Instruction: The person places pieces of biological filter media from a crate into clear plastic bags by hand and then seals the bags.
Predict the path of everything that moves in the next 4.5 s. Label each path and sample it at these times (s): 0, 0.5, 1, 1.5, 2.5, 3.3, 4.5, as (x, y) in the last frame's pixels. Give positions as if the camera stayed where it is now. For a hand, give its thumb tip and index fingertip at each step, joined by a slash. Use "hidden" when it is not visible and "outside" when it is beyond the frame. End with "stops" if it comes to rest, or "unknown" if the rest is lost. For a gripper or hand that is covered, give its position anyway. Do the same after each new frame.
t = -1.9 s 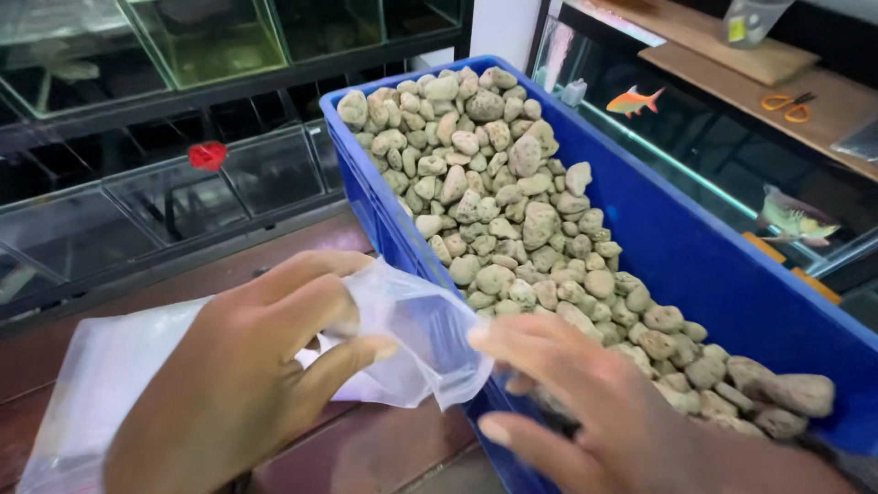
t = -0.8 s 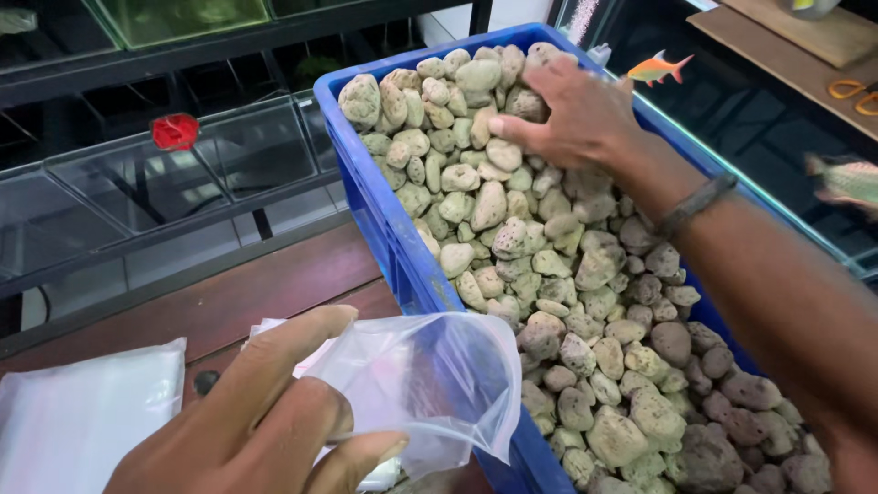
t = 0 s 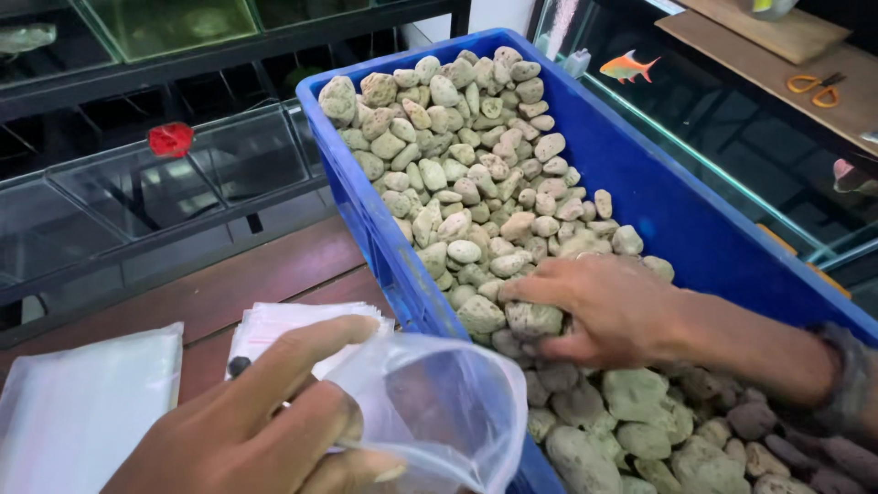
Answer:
clear zip bag: (432, 412) (456, 453) (450, 478) outside outside outside (473, 482)
handful of porous filter stones: (535, 320) (565, 396) (630, 379) (422, 493) (345, 477) outside hidden
left hand: (380, 449)/(331, 451) outside/(384, 474) outside outside outside (408, 478)/(369, 490) outside
right hand: (536, 352)/(503, 297) (562, 433)/(524, 361) (612, 416)/(584, 343) outside/(392, 493) (257, 394)/(320, 460) (496, 379)/(482, 287) (483, 362)/(471, 294)

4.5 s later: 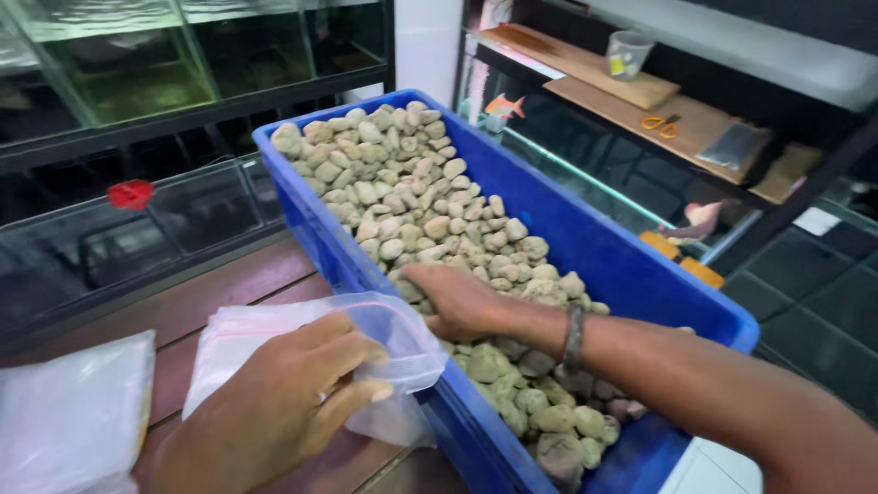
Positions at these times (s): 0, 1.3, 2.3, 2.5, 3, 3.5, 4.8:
clear zip bag: (391, 364) (388, 388) (383, 369) (385, 365) (378, 370) (378, 375) (365, 408)
handful of porous filter stones: (410, 288) (354, 279) hidden hidden hidden hidden hidden
left hand: (378, 383)/(377, 385) (361, 372)/(368, 385) (356, 391)/(360, 396) (351, 388)/(376, 386) (357, 390)/(367, 393) (361, 387)/(362, 400) (300, 398)/(302, 396)
right hand: (413, 327)/(401, 278) (337, 302)/(335, 288) (500, 387)/(451, 337) (490, 395)/(458, 342) (484, 353)/(449, 340) (492, 362)/(460, 349) (431, 395)/(434, 388)

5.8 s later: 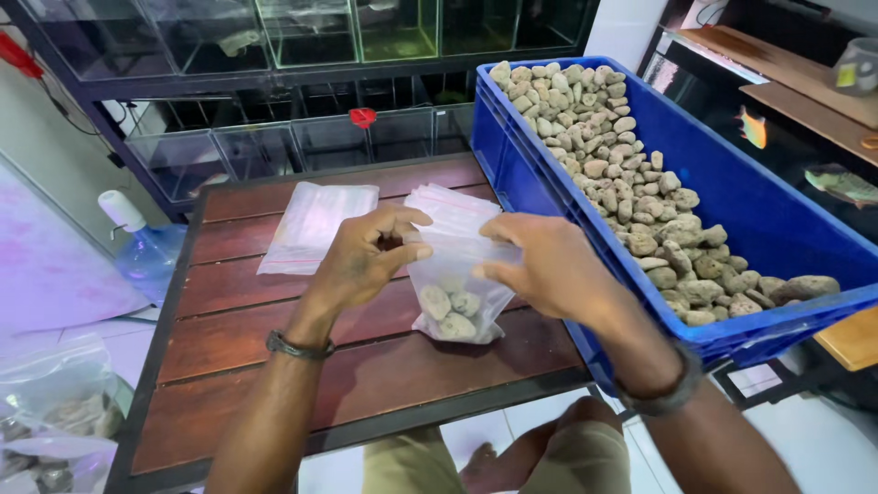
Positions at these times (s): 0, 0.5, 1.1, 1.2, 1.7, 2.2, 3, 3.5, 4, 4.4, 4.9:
clear zip bag: (457, 285) (449, 294) (449, 294) (446, 293) (452, 294) (457, 282) (441, 289) (411, 316) (159, 383) outside outside
handful of porous filter stones: (451, 313) (442, 314) (440, 316) (438, 315) (444, 313) (447, 301) (429, 308) (413, 330) (165, 417) outside outside
left hand: (420, 252)/(426, 223) (440, 259)/(435, 216) (437, 257)/(434, 215) (441, 260)/(435, 213) (449, 258)/(444, 225) (383, 241)/(370, 202) (413, 255)/(405, 243) (394, 347)/(359, 308) (215, 437)/(163, 399) outside outside
right hand: (485, 266)/(487, 242) (472, 258)/(464, 254) (461, 256)/(456, 256) (456, 255)/(453, 258) (459, 257)/(452, 252) (471, 247)/(468, 246) (485, 259)/(503, 254) (437, 280)/(427, 275) (159, 321)/(162, 327) outside outside

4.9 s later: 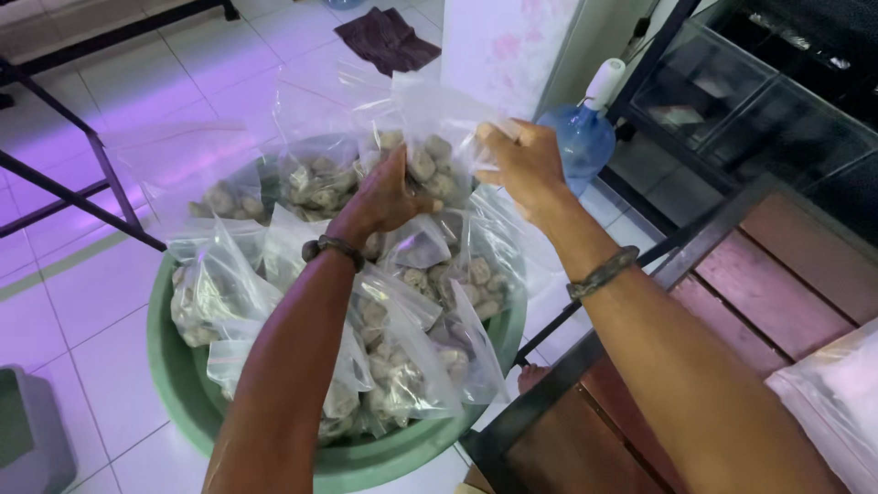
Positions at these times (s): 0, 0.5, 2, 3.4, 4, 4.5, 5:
left hand: (440, 206)/(415, 166) (442, 196)/(417, 176) outside outside outside outside outside
right hand: (482, 127)/(481, 133) (477, 150)/(477, 163) outside outside outside outside outside

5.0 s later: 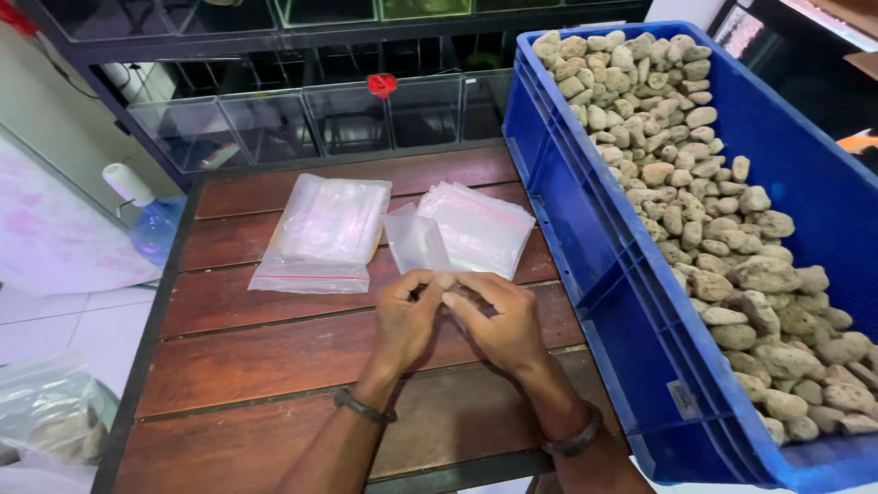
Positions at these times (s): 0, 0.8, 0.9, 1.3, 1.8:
clear zip bag: (421, 250) (440, 261) (453, 260) (471, 262) (565, 325)
left hand: (446, 276)/(449, 284) (446, 291)/(434, 304) (438, 292)/(423, 301) (458, 311)/(463, 300) (546, 332)/(510, 318)
right hand: (449, 294)/(451, 277) (498, 269)/(498, 264) (514, 259)/(513, 254) (510, 289)/(486, 269) (661, 256)/(623, 236)

